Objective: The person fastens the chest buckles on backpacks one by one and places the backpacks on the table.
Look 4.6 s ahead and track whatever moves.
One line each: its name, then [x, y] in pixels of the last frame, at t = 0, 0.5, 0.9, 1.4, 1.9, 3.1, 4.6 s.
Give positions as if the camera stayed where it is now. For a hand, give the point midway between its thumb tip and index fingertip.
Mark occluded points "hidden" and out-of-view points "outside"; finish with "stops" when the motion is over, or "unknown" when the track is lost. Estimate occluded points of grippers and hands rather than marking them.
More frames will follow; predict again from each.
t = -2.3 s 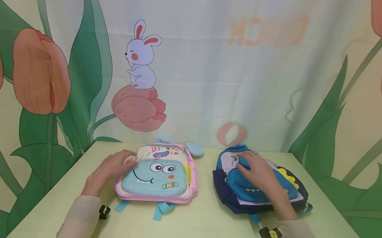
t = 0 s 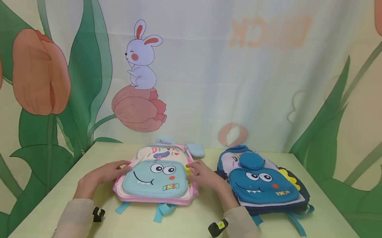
pink dinosaur backpack: [157, 176] [157, 176] [157, 174] [156, 171] [157, 169] [158, 165] [157, 160]
left hand: [136, 163] [137, 162] [137, 160] [136, 152] [136, 148] [140, 139] [149, 133]

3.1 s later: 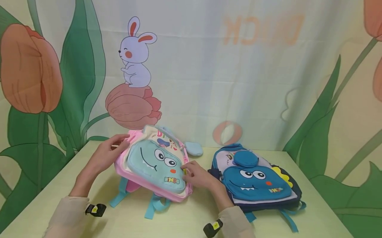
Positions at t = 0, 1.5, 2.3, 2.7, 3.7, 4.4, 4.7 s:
pink dinosaur backpack: [153, 163] [151, 159] [152, 157] [159, 152] [167, 152] [172, 154] [174, 154]
left hand: [134, 138] [143, 131] [152, 133] [160, 137] [166, 142] [175, 150] [177, 153]
right hand: [182, 168] [175, 169] [170, 169] [164, 170] [183, 136] [185, 136] [190, 135]

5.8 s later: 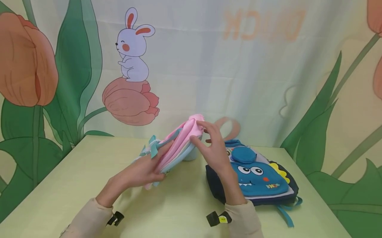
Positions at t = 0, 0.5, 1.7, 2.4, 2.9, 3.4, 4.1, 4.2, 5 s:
pink dinosaur backpack: [174, 150] [169, 152] [157, 164] stops
left hand: [171, 155] [169, 157] [158, 174] [158, 177] [153, 161] [148, 155] [149, 158] stops
right hand: [194, 129] [197, 133] [191, 170] [190, 170] [184, 160] [173, 159] [160, 161] [159, 161] [157, 164]

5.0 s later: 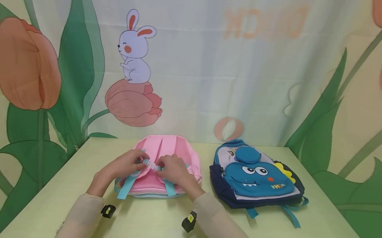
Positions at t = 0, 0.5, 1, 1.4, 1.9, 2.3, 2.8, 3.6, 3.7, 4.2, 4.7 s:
left hand: [151, 160] [151, 159] [153, 158] [154, 159] [153, 159] [154, 160] [156, 162] [157, 163] [157, 162] [160, 159] [161, 159]
right hand: [160, 165] [161, 163] [162, 161] [161, 160] [162, 161] [162, 160] [162, 161] [165, 162] [167, 161] [184, 158] [193, 158]

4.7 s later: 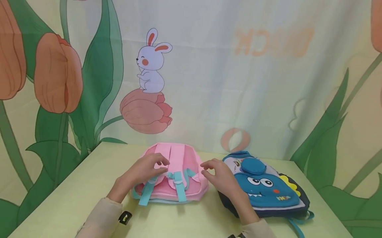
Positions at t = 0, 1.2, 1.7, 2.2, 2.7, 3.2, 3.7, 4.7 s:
left hand: [170, 164] [209, 177] [223, 186] [226, 188] [226, 189] [226, 189] [228, 186] [232, 162]
right hand: [201, 164] [245, 165] [256, 166] [262, 168] [271, 174] [273, 178] [273, 180] [267, 180]

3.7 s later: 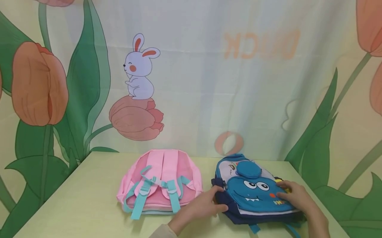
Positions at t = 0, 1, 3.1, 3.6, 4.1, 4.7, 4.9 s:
navy blue dinosaur backpack: [257, 190] [253, 187] [240, 172] [244, 170] [245, 169] [251, 170] [251, 170]
left hand: [224, 192] [226, 167] [245, 169] [248, 177] stops

